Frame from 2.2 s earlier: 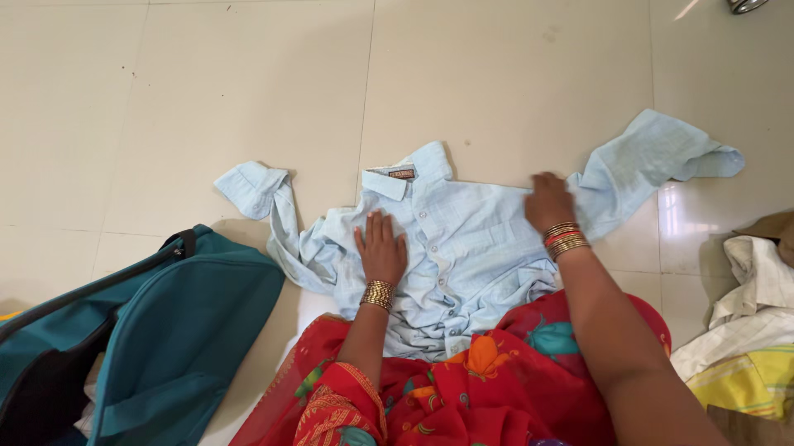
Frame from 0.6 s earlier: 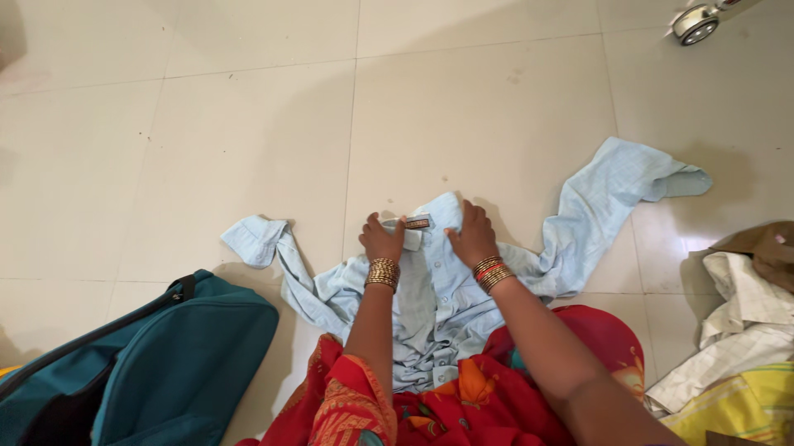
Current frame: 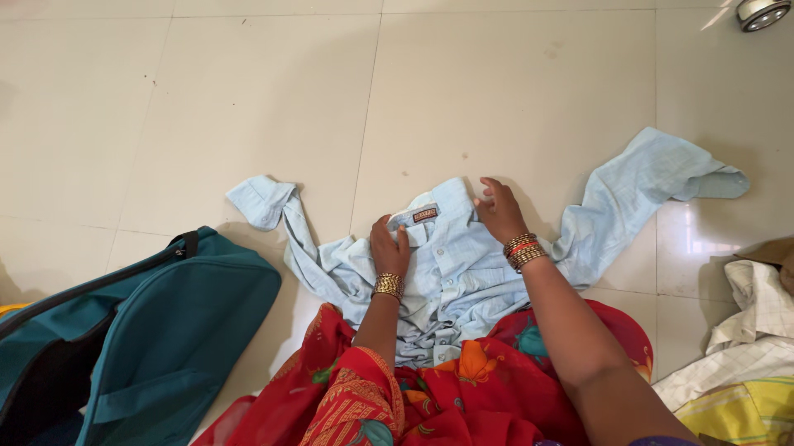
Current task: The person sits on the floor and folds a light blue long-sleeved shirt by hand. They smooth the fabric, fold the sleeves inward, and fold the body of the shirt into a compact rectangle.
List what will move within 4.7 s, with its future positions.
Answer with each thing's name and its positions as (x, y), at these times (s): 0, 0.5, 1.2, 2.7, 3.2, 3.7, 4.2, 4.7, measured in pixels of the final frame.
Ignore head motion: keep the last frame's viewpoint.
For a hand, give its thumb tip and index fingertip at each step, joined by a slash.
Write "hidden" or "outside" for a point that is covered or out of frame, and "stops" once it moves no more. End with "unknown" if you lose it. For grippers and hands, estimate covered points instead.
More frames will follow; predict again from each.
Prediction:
left hand: (400, 227)/(388, 216) (404, 229)/(393, 218) (404, 229)/(394, 218) (394, 225)/(397, 214) (362, 218)/(359, 205) (333, 257)/(309, 247) (345, 235)/(334, 224) (344, 217)/(339, 219)
right hand: (474, 205)/(481, 180) (474, 215)/(472, 174) (483, 210)/(491, 226) (463, 211)/(464, 202) (497, 188)/(497, 175) (527, 243)/(543, 221) (514, 218)/(517, 215) (511, 227)/(512, 221)

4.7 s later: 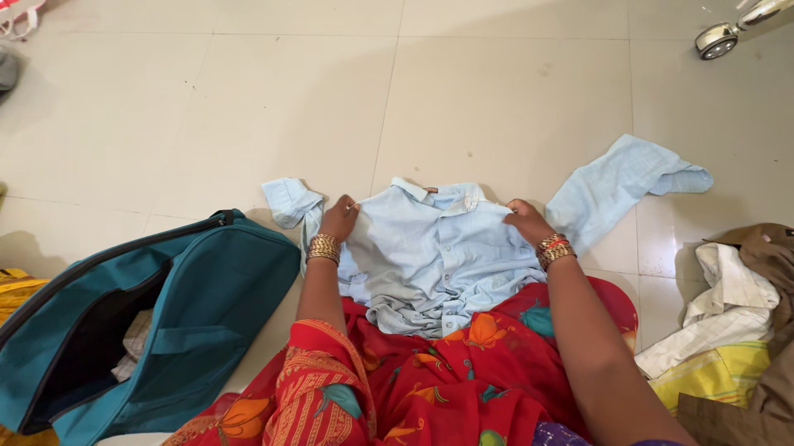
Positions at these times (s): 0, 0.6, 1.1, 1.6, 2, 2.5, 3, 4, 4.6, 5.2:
light blue long-sleeved shirt: (444, 260) (454, 200) (591, 80) (488, 133) (480, 125) (463, 157) (463, 163) stops
left hand: (357, 207)/(351, 210) (320, 86)/(317, 88) (275, 22)/(271, 18) (352, 200)/(348, 195) (438, 234)/(405, 207) (330, 240)/(312, 225) (461, 268)/(453, 250) (447, 251)/(443, 249) (429, 259)/(427, 245) (419, 249)/(422, 245)
right hand: (503, 218)/(503, 215) (574, 101)/(574, 81) (633, 101)/(632, 89) (443, 268)/(436, 257) (535, 220)/(543, 207) (504, 234)/(501, 238) (545, 225)/(547, 213) (556, 201)/(568, 192) (533, 256)/(554, 222) (565, 238)/(559, 232)

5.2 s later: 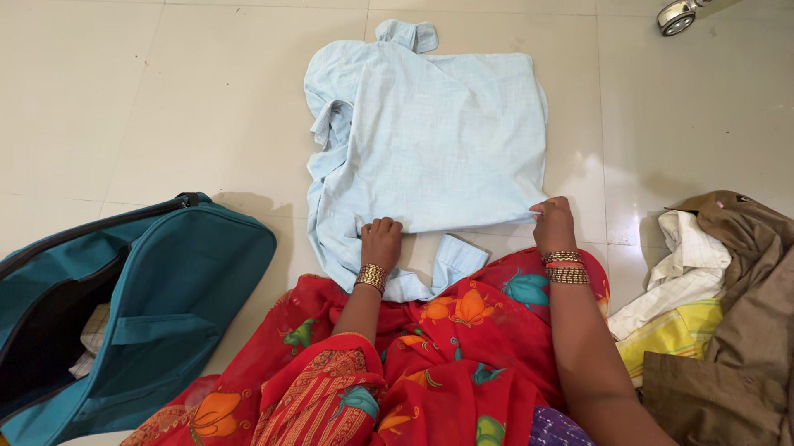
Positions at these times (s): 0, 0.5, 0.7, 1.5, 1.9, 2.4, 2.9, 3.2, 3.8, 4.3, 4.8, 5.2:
light blue long-sleeved shirt: (434, 144) (436, 142) (436, 145) (432, 140) (422, 143) (422, 140) (419, 141) (411, 138) (409, 136) (414, 139) stops
left hand: (396, 232)/(399, 228) (397, 227)/(400, 221) (396, 241)/(400, 234) (328, 157)/(329, 148) (279, 157)/(277, 156) (303, 167)/(298, 159) (311, 167)/(291, 155) (303, 170)/(280, 160) (307, 207)/(297, 220) (308, 214)/(299, 222) (279, 234)/(272, 232) (286, 249)/(277, 242)
right hand: (540, 215)/(534, 210) (541, 199)/(536, 192) (530, 222)/(528, 223) (495, 199)/(508, 176) (496, 191)/(506, 173) (495, 193)/(509, 171) (515, 185)/(537, 167) (508, 182)/(529, 158) (503, 183)/(525, 162) (501, 187)/(523, 162) (509, 186)/(534, 160) (521, 185)/(542, 158)

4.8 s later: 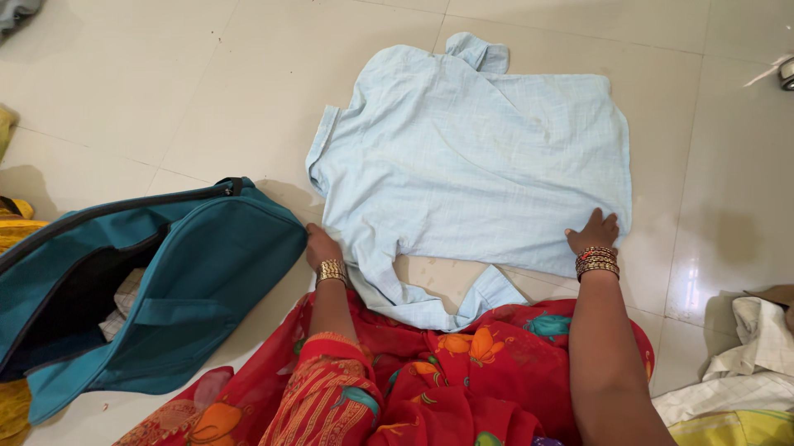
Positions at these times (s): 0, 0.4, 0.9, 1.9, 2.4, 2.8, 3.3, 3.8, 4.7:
light blue long-sleeved shirt: (474, 167) (473, 171) (476, 168) (470, 170) (479, 172) (483, 174) (485, 177) (486, 178) (483, 196)
left hand: (322, 233)/(315, 231) (325, 249)/(318, 242) (385, 204)/(375, 194) (367, 228)/(344, 206) (407, 237)/(395, 226) (421, 276)/(418, 254) (400, 271)/(414, 257) (403, 268)/(409, 249) (413, 284)/(404, 281)
right hand: (566, 231)/(600, 208) (581, 233)/(610, 209) (535, 222)/(564, 203) (579, 215)/(619, 207) (606, 241)/(635, 238) (585, 280)/(612, 267) (596, 270)/(600, 264) (619, 262)/(623, 257) (622, 298)/(620, 294)

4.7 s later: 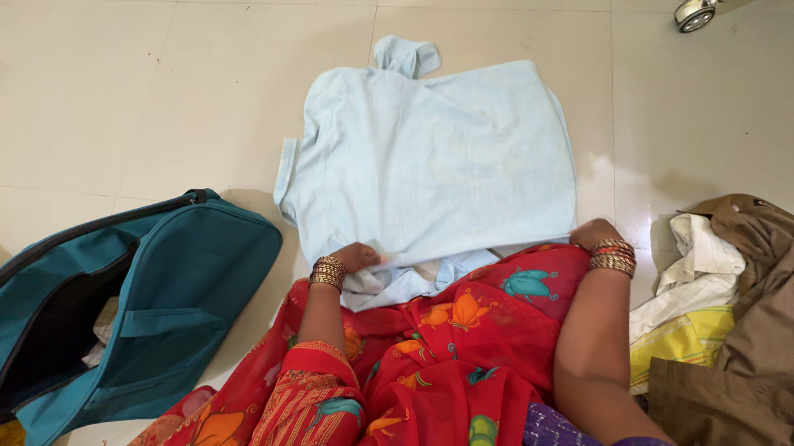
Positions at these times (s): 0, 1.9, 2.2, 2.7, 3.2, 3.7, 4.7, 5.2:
light blue long-sleeved shirt: (432, 166) (413, 144) (412, 141) (429, 149) stops
left hand: (381, 262)/(373, 263) (330, 227)/(318, 232) (320, 209)/(308, 210) (319, 212)/(300, 208) (294, 217)/(297, 225) (309, 222)/(293, 217) (404, 194)/(398, 171) (400, 197)/(391, 173)
right hand: (573, 239)/(571, 236) (420, 167)/(421, 162) (420, 71)/(420, 50) (583, 170)/(583, 169) (559, 181)/(569, 183) (557, 176)/(569, 166) (432, 185)/(445, 158) (518, 156)/(545, 142)

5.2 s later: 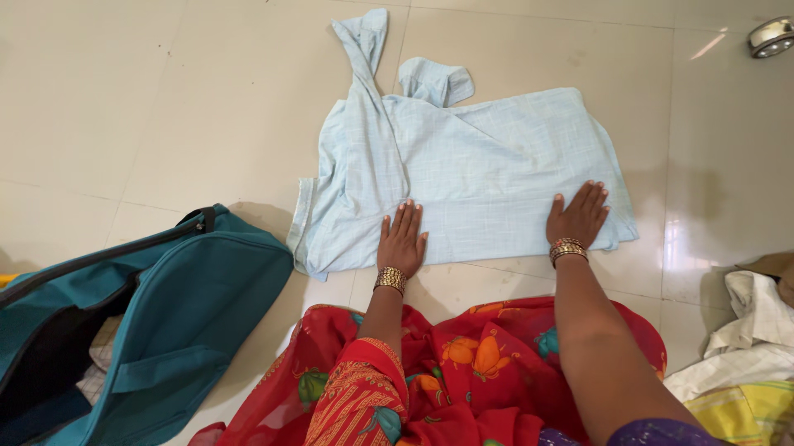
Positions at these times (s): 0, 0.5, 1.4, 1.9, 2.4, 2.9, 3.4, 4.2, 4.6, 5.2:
light blue long-sleeved shirt: (465, 183) (465, 183) (465, 183) (465, 183) (465, 183) (465, 183) (465, 183) (465, 183) (470, 201) (466, 205)
left hand: (425, 233)/(417, 204) (371, 237)/(348, 212) (345, 243)/(316, 222) (348, 247)/(320, 225) (348, 245)/(320, 223) (349, 247)/(322, 224) (351, 251)/(322, 228) (341, 207)/(336, 205) (372, 111)/(362, 109) (382, 94)/(366, 85)
right hand: (560, 195)/(593, 182) (560, 200)/(594, 185) (555, 197)/(595, 188) (441, 235)/(457, 204) (555, 207)/(594, 198) (576, 210)/(613, 194) (570, 216)/(616, 203) (536, 180)/(537, 176) (543, 183)/(539, 179) (535, 184)/(531, 181)

